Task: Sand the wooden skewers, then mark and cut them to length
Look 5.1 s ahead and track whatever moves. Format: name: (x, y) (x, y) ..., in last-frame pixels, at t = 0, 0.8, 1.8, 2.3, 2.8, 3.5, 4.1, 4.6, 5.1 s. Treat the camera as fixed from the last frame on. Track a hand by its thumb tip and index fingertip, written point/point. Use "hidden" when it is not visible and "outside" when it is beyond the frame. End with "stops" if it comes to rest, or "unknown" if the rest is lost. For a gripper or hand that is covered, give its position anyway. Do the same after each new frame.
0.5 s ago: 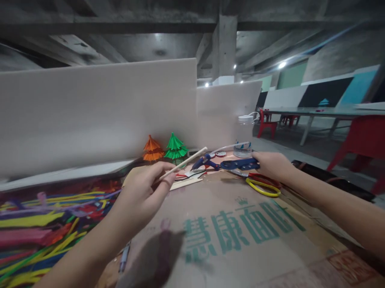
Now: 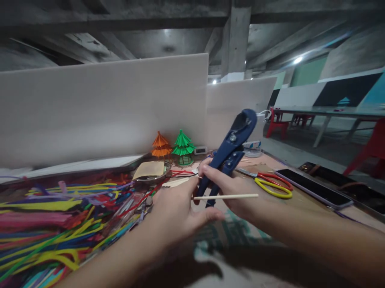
wooden skewer: (223, 197) (194, 147) (239, 201) (257, 231) (260, 255) (251, 260) (250, 260) (256, 266) (255, 271)
blue cutting pliers: (227, 156) hidden (225, 198) (239, 194) (244, 199) (243, 201) (243, 199) (247, 204) (249, 207)
left hand: (223, 209)/(208, 184) (187, 165)/(195, 171) (205, 194)/(205, 206) (208, 207)/(213, 220) (209, 215)/(213, 226) (211, 214)/(214, 225) (210, 214)/(213, 225) (211, 219)/(216, 229) (213, 221)/(219, 237)

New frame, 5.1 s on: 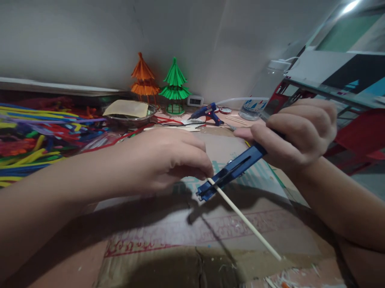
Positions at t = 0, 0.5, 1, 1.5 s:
right hand: (238, 132)/(244, 133) (236, 134)/(239, 134) (234, 135)/(242, 132) (233, 135)/(238, 124)

